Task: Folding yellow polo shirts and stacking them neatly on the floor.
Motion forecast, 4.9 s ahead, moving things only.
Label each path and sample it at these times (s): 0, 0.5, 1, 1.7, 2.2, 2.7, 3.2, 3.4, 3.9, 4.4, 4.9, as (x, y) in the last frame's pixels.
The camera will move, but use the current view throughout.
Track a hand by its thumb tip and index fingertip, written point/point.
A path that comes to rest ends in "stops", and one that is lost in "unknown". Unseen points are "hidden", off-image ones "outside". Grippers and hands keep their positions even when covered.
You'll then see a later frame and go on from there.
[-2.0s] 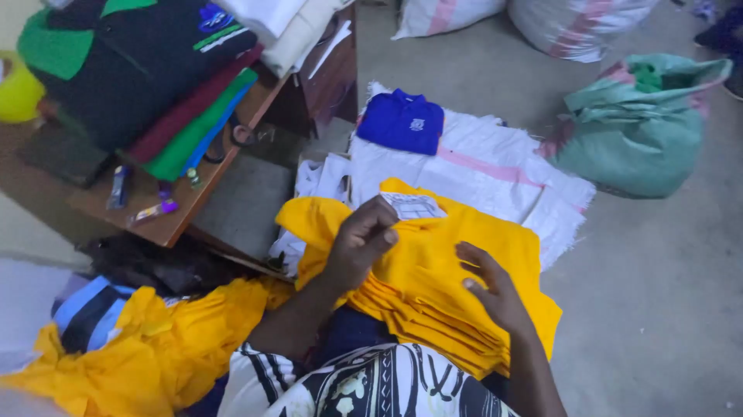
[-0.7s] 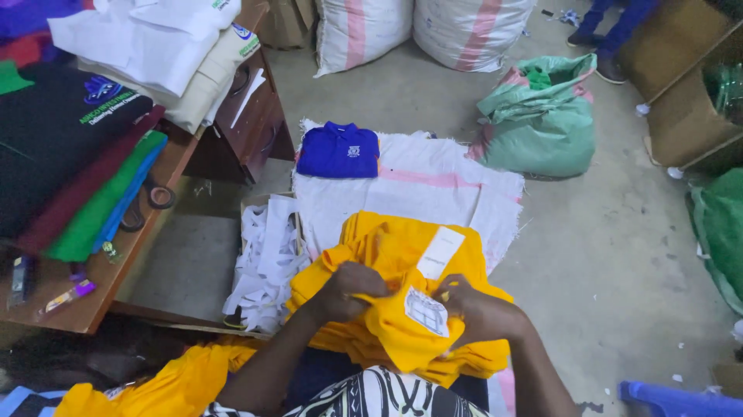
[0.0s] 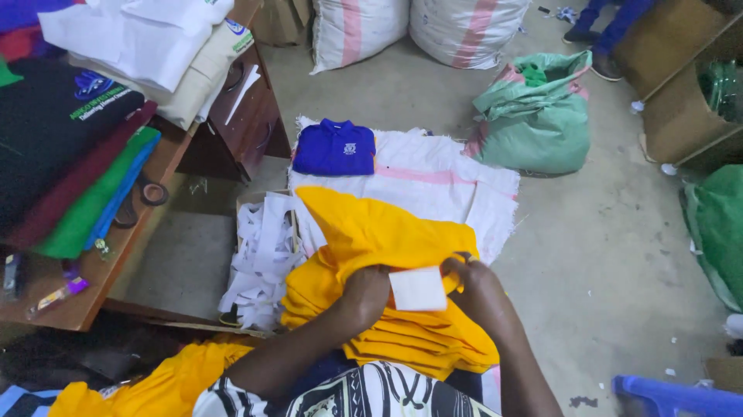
yellow polo shirt: (383, 243) (386, 257) (384, 242) (381, 251) (380, 248) (390, 244) (396, 255) (395, 249) (397, 259) stops
left hand: (383, 272)/(381, 265) (406, 336)/(409, 293) (384, 285)/(404, 264) (378, 289)/(384, 282) (372, 273)/(367, 245) (352, 249)/(360, 240) (369, 277)/(371, 274) (380, 306)/(379, 297) (398, 292)/(394, 290) (397, 296)/(396, 299) (401, 305)/(397, 301)
right hand: (447, 293)/(439, 272) (421, 292)/(420, 271) (432, 254)/(426, 251) (431, 278)/(423, 273) (408, 281)/(404, 266) (476, 261)/(473, 240) (441, 286)/(431, 273) (422, 310)/(417, 292) (421, 300)/(412, 292) (415, 313)/(409, 301) (402, 305)/(401, 284)

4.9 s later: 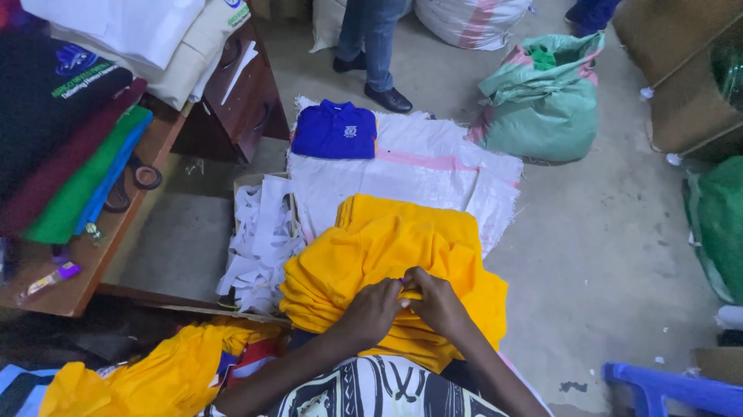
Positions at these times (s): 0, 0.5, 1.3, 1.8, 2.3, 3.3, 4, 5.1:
yellow polo shirt: (397, 255) (394, 273) (401, 263) (402, 255) (397, 257) (400, 259) (397, 254) (398, 253)
left hand: (404, 303)/(400, 298) (414, 312)/(408, 313) (413, 299)/(406, 299) (420, 294)/(414, 294) (394, 287)/(399, 284) (402, 300)/(404, 287) (397, 293)/(402, 293) (398, 301)/(399, 294)
right hand: (405, 303)/(405, 281) (384, 112)/(442, 63) (418, 74)/(447, 44) (415, 311)/(417, 289) (410, 303)/(408, 299) (405, 300)/(403, 295) (405, 298)/(409, 289) (403, 300)/(407, 289)

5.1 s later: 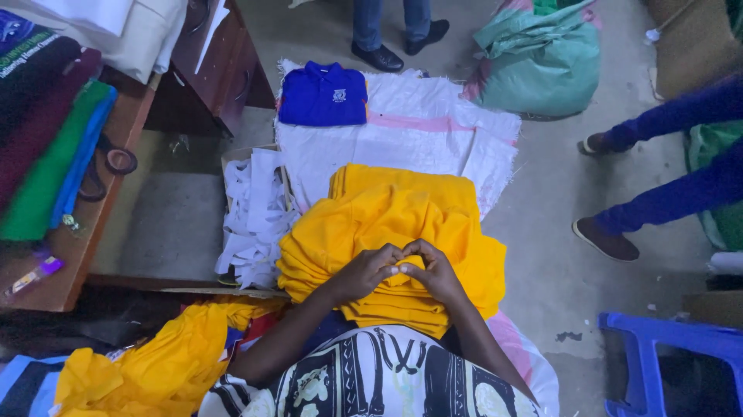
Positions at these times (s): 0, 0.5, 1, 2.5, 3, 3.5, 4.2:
yellow polo shirt: (392, 222) (392, 229) (395, 225) (395, 237) (393, 241) (421, 78) (412, 179)
left hand: (395, 270)/(395, 263) (389, 276)/(396, 268) (393, 277)/(397, 265) (342, 267)/(340, 262) (317, 272)/(324, 259) outside (325, 120)/(335, 112)
right hand: (400, 269)/(404, 258) (392, 280)/(397, 273) (390, 289)/(397, 278) (469, 275)/(457, 241) (481, 269)/(471, 263) (623, 5)/(616, 9) (528, 151)/(513, 132)

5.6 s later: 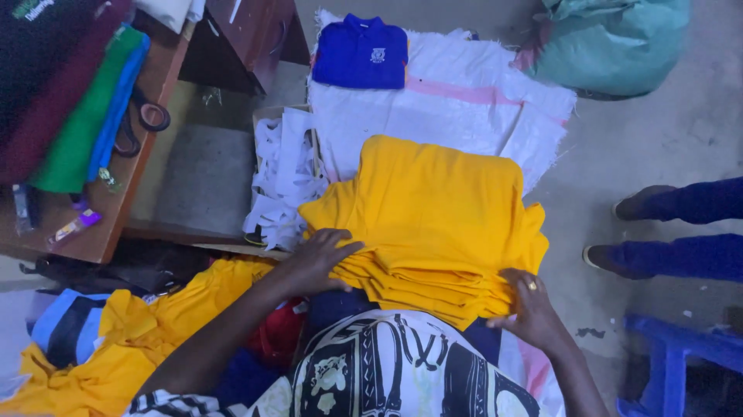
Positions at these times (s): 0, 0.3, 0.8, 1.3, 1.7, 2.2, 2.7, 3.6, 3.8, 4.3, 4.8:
yellow polo shirt: (430, 211) (434, 208) (467, 152) (531, 17) (478, 111) (449, 176) (447, 186) (441, 201) stops
stack of yellow polo shirts: (424, 241) (428, 239) (464, 168) (519, 71) (478, 133) (447, 207) (443, 213) (438, 230) stops
left hand: (344, 289)/(360, 243) (343, 256)/(358, 234) (375, 135)/(388, 131) (427, 74)/(436, 56) (384, 80)/(396, 83) (357, 230)/(358, 225) (338, 252)/(358, 230) (413, 238)/(415, 225) (422, 248)/(415, 244) (425, 256)/(415, 252) (425, 276)/(418, 276)
right hand: (486, 325)/(503, 276) (505, 309)/(503, 277) (573, 178)/(562, 166) (617, 97)/(619, 74) (600, 138)/(578, 117) (516, 285)/(505, 269) (522, 297)/(507, 273) (435, 236)/(435, 226) (432, 242)/(431, 242) (432, 246)/(434, 242) (439, 251)/(435, 240)

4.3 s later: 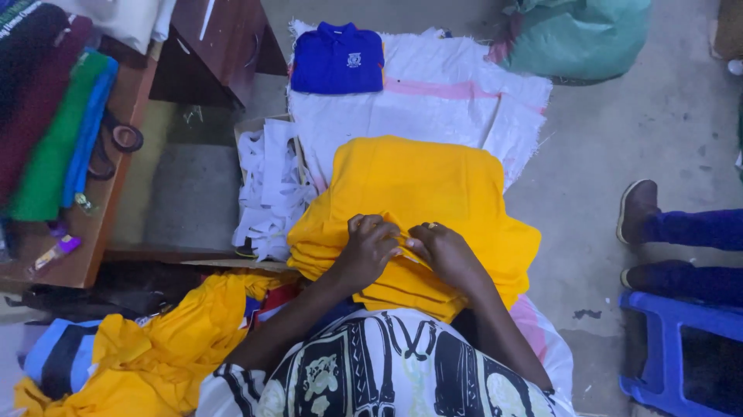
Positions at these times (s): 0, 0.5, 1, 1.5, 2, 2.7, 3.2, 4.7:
left hand: (404, 251)/(394, 249) (405, 272)/(398, 272) (393, 307)/(394, 296) (410, 250)/(403, 241) (399, 263)/(389, 260) (390, 296)/(387, 283) (415, 261)/(403, 248) (402, 235)/(404, 229)
right hand: (410, 241)/(412, 238) (418, 246)/(414, 235) (417, 249)/(414, 241) (415, 245)/(417, 229) (401, 259)/(410, 236) (414, 244)/(412, 216) (405, 266)/(415, 231) (411, 269)/(414, 222)

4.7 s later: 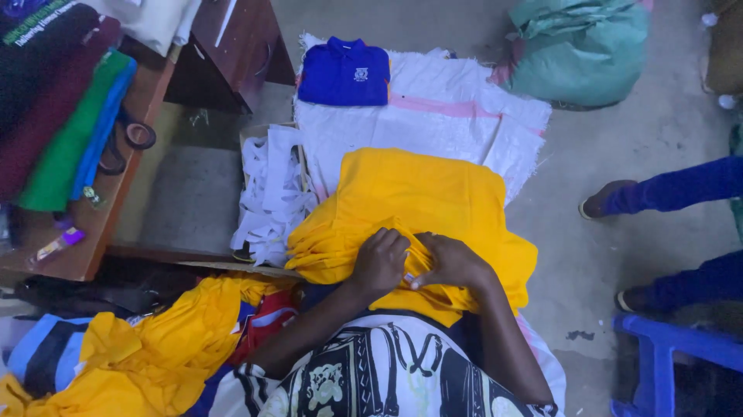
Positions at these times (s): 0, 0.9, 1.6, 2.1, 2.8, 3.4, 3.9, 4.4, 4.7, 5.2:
yellow polo shirt: (418, 206) (416, 203) (416, 223) stops
crumpled yellow polo shirt: hidden hidden hidden hidden hidden hidden hidden (221, 318) (235, 357) (239, 340)
left hand: (407, 253)/(408, 247) (395, 294)/(392, 291) (388, 292)/(391, 268) (374, 286)/(377, 282) (439, 274)/(462, 283) (449, 283)/(468, 277) (350, 244)/(328, 220) (249, 314)/(245, 316) (243, 321)/(243, 317) (238, 324)/(247, 314)
right hand: (413, 287)/(418, 240) (426, 244)/(414, 227) (424, 323)/(417, 291) (455, 288)/(451, 287) (530, 266)/(519, 260) (536, 308)/(543, 301) (448, 253)/(442, 241) (462, 244)/(457, 237) (461, 239)/(461, 224) (469, 245)/(462, 233)

